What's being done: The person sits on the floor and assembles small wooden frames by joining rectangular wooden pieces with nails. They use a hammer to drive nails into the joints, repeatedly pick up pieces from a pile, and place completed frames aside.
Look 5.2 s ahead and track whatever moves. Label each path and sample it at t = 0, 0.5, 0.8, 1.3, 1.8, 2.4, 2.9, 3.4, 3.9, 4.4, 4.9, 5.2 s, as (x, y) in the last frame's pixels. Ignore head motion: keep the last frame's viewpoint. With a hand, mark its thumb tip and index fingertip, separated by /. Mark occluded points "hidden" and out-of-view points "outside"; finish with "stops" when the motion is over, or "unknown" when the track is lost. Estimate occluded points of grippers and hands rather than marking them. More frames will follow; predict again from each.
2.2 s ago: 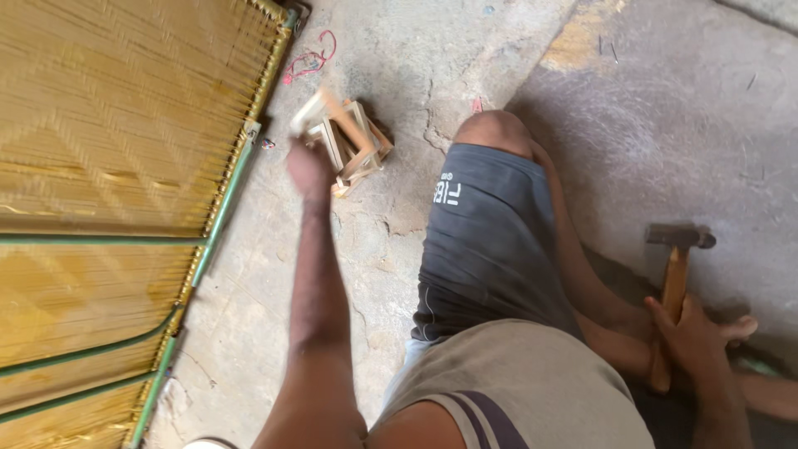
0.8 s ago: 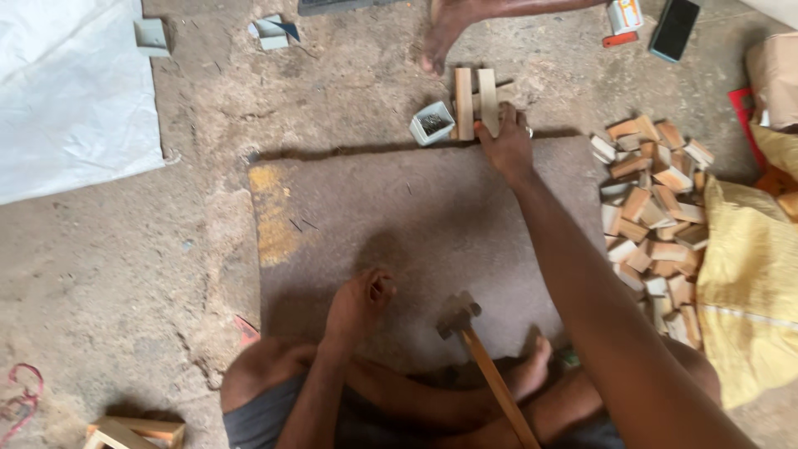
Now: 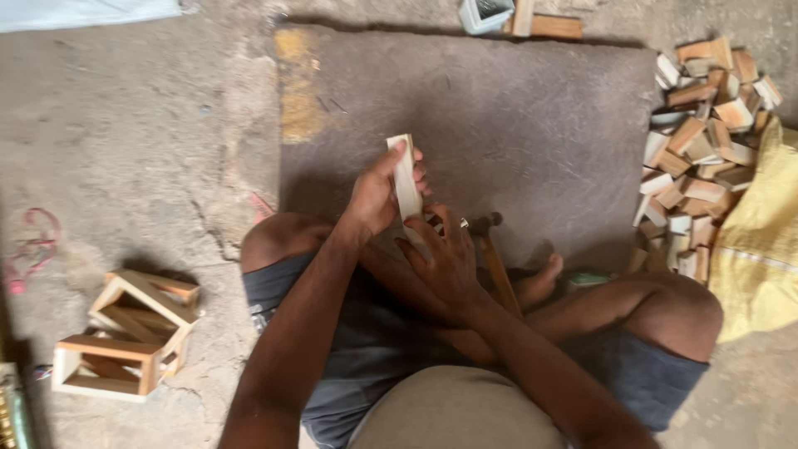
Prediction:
hammer with wooden handle: (496, 264) (496, 264) (496, 264) (496, 264) (496, 264) (496, 264) (496, 264) (496, 264) (648, 375) (489, 281) (471, 305) (471, 305)
long pale wooden slat: (404, 177) (367, 193) (384, 187) (389, 196) (370, 184) (389, 155) (395, 202) (395, 204) (386, 205) (401, 189) (420, 212) (437, 216)
short orange wooden block: hidden hidden hidden (717, 172) (485, 221) (439, 209) (433, 201) (433, 204) (429, 207) (391, 139) (397, 179) (393, 188)
left hand: (396, 149)/(418, 160) (361, 137)/(388, 146) (372, 138)/(394, 151) (384, 145)/(401, 155) (343, 143)/(373, 135) (401, 161)/(394, 134) (434, 216)/(431, 185) (435, 214)/(432, 188) (429, 218)/(423, 192) (390, 158)/(377, 157) (405, 180)/(387, 159) (444, 218)/(444, 185)
right hand: (400, 241)/(412, 220) (474, 232)/(469, 221) (671, 189)/(673, 191) (699, 175)/(710, 157) (484, 230)/(493, 221) (437, 225)/(439, 196) (432, 214)/(431, 189) (471, 248)/(485, 216) (534, 326)/(541, 292) (498, 314)/(504, 296) (693, 183)/(700, 170) (725, 197)/(711, 174)

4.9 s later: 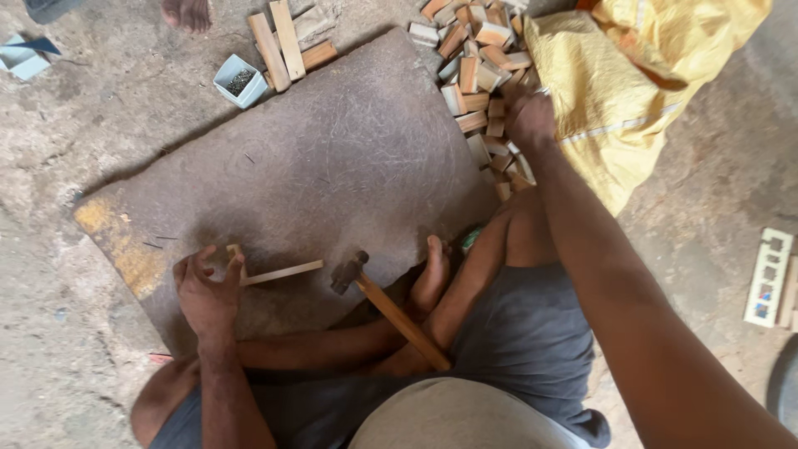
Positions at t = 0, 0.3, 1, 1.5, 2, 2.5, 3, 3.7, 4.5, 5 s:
hammer with wooden handle: (390, 311) (390, 311) (390, 311) (390, 311) (390, 311) (349, 273) (355, 274) (354, 314) stops
long pale wooden slat: (277, 273) (283, 274) (170, 292) (230, 284) (233, 284) (231, 283) (228, 285) (269, 267) (275, 266) (246, 289)
short orange wooden block: (234, 259) (230, 274) (217, 313) hidden hidden hidden hidden (236, 299) (247, 293) hidden
short brown wooden block: hidden (489, 113) (269, 258) (274, 260) (272, 261) (271, 263) (269, 264) (305, 244) (310, 242) (288, 249)
long cream wooden slat: (287, 39) (287, 39) (287, 39) (287, 39) (287, 39) (287, 39) (287, 39) (287, 39) (343, 34) (339, 244)
left hand: (242, 257)/(213, 248) (291, 271)/(273, 244) (157, 264)/(147, 241) (278, 275)/(261, 249) (276, 272)/(262, 249) (276, 272)/(260, 255) (275, 272)/(257, 253) (230, 293)/(235, 279) (210, 280)/(207, 258) (239, 283)/(241, 258)
right hand: (503, 101)/(503, 87) (497, 120)/(479, 105) (271, 277)/(261, 249) (285, 269)/(271, 249) (294, 276)/(282, 243) (359, 308)/(363, 284) (369, 303)/(376, 286) (289, 122)/(304, 115) (343, 50)/(331, 52) (344, 263)/(324, 270)

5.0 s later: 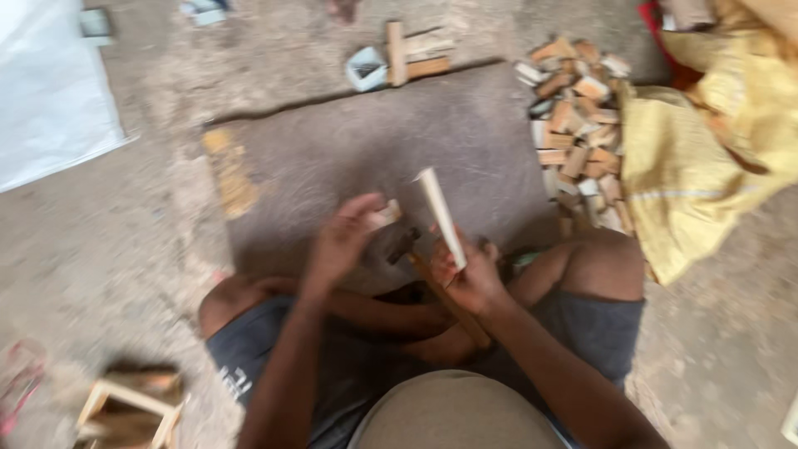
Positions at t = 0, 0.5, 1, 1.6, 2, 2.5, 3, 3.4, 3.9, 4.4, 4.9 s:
hammer with wooden handle: (436, 287) (436, 287) (430, 275) (473, 234) (449, 224) (469, 231) (463, 221) (435, 240) (432, 240) (423, 218) (464, 267)
long pale wooden slat: (369, 221) hidden hidden hidden hidden (374, 214) hidden hidden hidden hidden (134, 264)
long cream wooden slat: (441, 218) (357, 214) (371, 211) (371, 210) (366, 219) (363, 213) (359, 215) (358, 217) (355, 218) (357, 221) (117, 311)
left hand: (368, 213)/(373, 195) (392, 211)/(380, 188) (399, 213)/(390, 191) (398, 213)/(391, 190) (407, 213)/(388, 191) (360, 198)/(352, 177) (389, 226)/(384, 199) (386, 226)/(378, 203) (382, 228)/(377, 205) (381, 230)/(372, 173) (133, 297)/(118, 308)
right hand: (455, 227)/(435, 229) (450, 281)/(450, 263) (424, 292)/(432, 283) (464, 264)/(470, 236) (454, 253)/(455, 230) (465, 259)/(476, 249) (454, 244)/(459, 247) (427, 255)/(430, 261) (446, 256)/(445, 235) (440, 248)/(445, 234) (461, 281)/(471, 278)

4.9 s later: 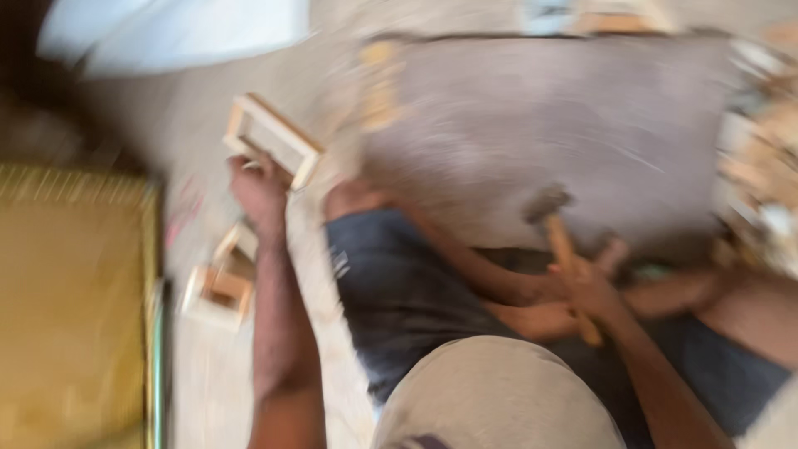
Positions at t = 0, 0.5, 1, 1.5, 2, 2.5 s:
hammer with wooden handle: (565, 256) (580, 244) (592, 239) (574, 248) stops
long pale wooden slat: (282, 125) (244, 223) (232, 217) hidden hidden hidden
long cream wooden slat: (259, 157) (225, 256) (224, 247) hidden hidden hidden
left hand: (272, 153)/(259, 158) (227, 247)/(213, 265) (275, 199)/(278, 192) (482, 151)/(486, 140) (493, 152)/(494, 142) (498, 149)/(499, 136)
right hand: (555, 268)/(566, 270) (561, 255)/(579, 260) (571, 245)/(591, 258) (577, 222)/(595, 201) outside outside

